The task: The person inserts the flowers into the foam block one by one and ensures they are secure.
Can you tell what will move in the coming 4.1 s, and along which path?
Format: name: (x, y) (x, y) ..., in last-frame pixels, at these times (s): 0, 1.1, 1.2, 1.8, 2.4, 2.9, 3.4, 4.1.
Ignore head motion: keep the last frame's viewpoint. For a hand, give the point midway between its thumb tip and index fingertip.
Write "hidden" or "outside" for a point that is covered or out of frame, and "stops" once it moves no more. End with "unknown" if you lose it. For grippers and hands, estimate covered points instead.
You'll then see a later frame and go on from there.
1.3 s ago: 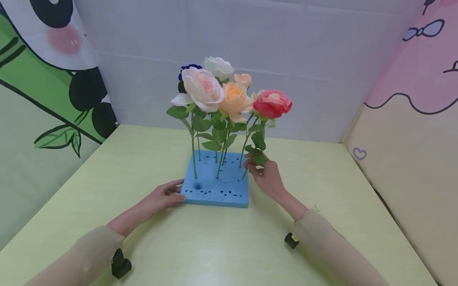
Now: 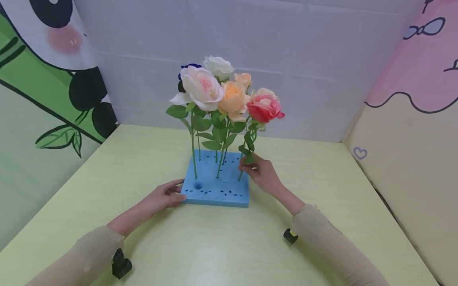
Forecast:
red-pink artificial rose: (256, 126) (253, 133) stops
right hand: (236, 166) (233, 170) (233, 170) (233, 171) (232, 173) stops

